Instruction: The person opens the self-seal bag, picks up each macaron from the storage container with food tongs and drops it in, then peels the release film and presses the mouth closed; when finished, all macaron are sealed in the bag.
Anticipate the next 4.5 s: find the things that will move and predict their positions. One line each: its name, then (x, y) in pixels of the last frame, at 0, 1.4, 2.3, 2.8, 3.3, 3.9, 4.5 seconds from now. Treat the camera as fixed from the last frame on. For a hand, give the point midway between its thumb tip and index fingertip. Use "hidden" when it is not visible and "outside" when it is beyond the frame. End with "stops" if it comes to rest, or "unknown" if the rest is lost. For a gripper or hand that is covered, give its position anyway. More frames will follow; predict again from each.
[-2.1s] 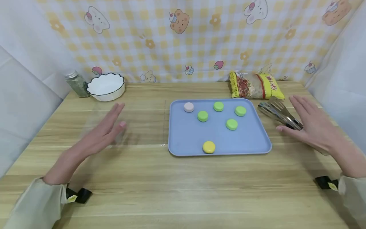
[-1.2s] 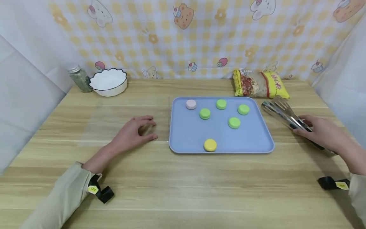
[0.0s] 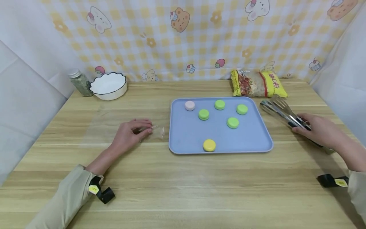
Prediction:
metal food tongs: (288, 117) (292, 108) (273, 110) (270, 112) (255, 112) (200, 113) (189, 111)
green macaron: (242, 109) (242, 109) (242, 109) (243, 108) (228, 106) (178, 109) (168, 107)
left hand: (149, 129) (145, 126) (143, 123) stops
right hand: (294, 122) (301, 114) (282, 113) (279, 116) (263, 115) (206, 114) (194, 114)

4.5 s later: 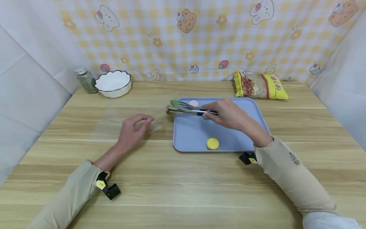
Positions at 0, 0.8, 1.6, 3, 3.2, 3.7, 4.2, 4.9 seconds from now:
metal food tongs: (195, 110) (183, 115) (174, 114) (159, 118) (169, 117) (229, 107) (273, 117) (267, 123)
green macaron: (173, 106) (164, 112) (153, 113) (136, 121) stops
left hand: (149, 120) (147, 117) (144, 116) stops
right hand: (200, 113) (188, 116) (179, 116) (165, 118) (178, 118) (240, 111) (284, 121) (280, 124)

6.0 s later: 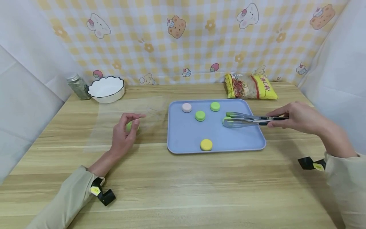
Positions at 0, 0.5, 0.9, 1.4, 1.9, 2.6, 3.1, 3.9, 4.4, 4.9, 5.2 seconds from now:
metal food tongs: (256, 120) (255, 116) (243, 109) (213, 106) (180, 109) (161, 112) (156, 112) (153, 115) (176, 111) (230, 125) (242, 134)
green macaron: (228, 120) (226, 115) (213, 106) (186, 104) (158, 110) (142, 114) (140, 114) (135, 118) (139, 119) stops
right hand: (267, 121) (267, 119) (255, 111) (223, 107) (187, 110) (168, 113) (161, 113) (160, 117) (183, 112) (242, 126) (252, 133)

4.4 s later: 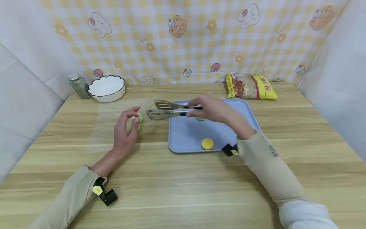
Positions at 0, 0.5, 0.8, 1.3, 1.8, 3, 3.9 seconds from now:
metal food tongs: (177, 110) (232, 124) (243, 133) (234, 127) (233, 129) (180, 107) (160, 120)
yellow macaron: (207, 144) (207, 144) (207, 144) (208, 129) (207, 130) (158, 107) (138, 126)
right hand: (185, 111) (243, 125) (254, 132) (244, 127) (243, 129) (186, 108) (167, 119)

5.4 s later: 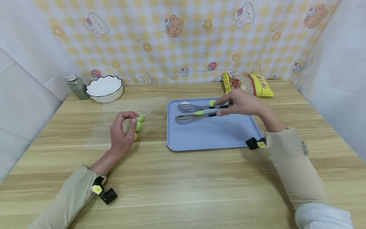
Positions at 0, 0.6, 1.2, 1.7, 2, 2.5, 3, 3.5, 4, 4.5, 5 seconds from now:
metal food tongs: (206, 111) (240, 101) (236, 104) (236, 106) (236, 106) (237, 106) (237, 105) (230, 101) (199, 109) (177, 106) (168, 106)
green macaron: (213, 103) (213, 103) (213, 103) (213, 103) (213, 103) (213, 103) (214, 103) (205, 98) (176, 110) (157, 108) (150, 107)
right hand: (214, 110) (251, 103) (246, 107) (248, 111) (249, 111) (249, 110) (250, 107) (243, 104) (213, 109) (188, 107) (176, 108)

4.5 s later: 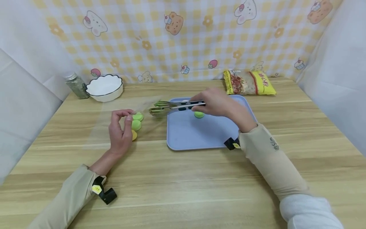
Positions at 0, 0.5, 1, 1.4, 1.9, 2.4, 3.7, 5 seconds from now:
metal food tongs: (177, 106) (168, 105) (166, 103) (165, 103) (158, 103) (161, 107) (164, 109) (230, 103)
green macaron: (157, 107) (149, 107) (146, 102) (144, 101) (140, 103) (144, 106) (142, 109) (142, 110)
left hand: (126, 115) (128, 116) (128, 115) (128, 115) (129, 115) (132, 115) (138, 118) (132, 114)
right hand: (188, 106) (176, 107) (176, 104) (176, 104) (167, 106) (170, 111) (174, 112) (243, 106)

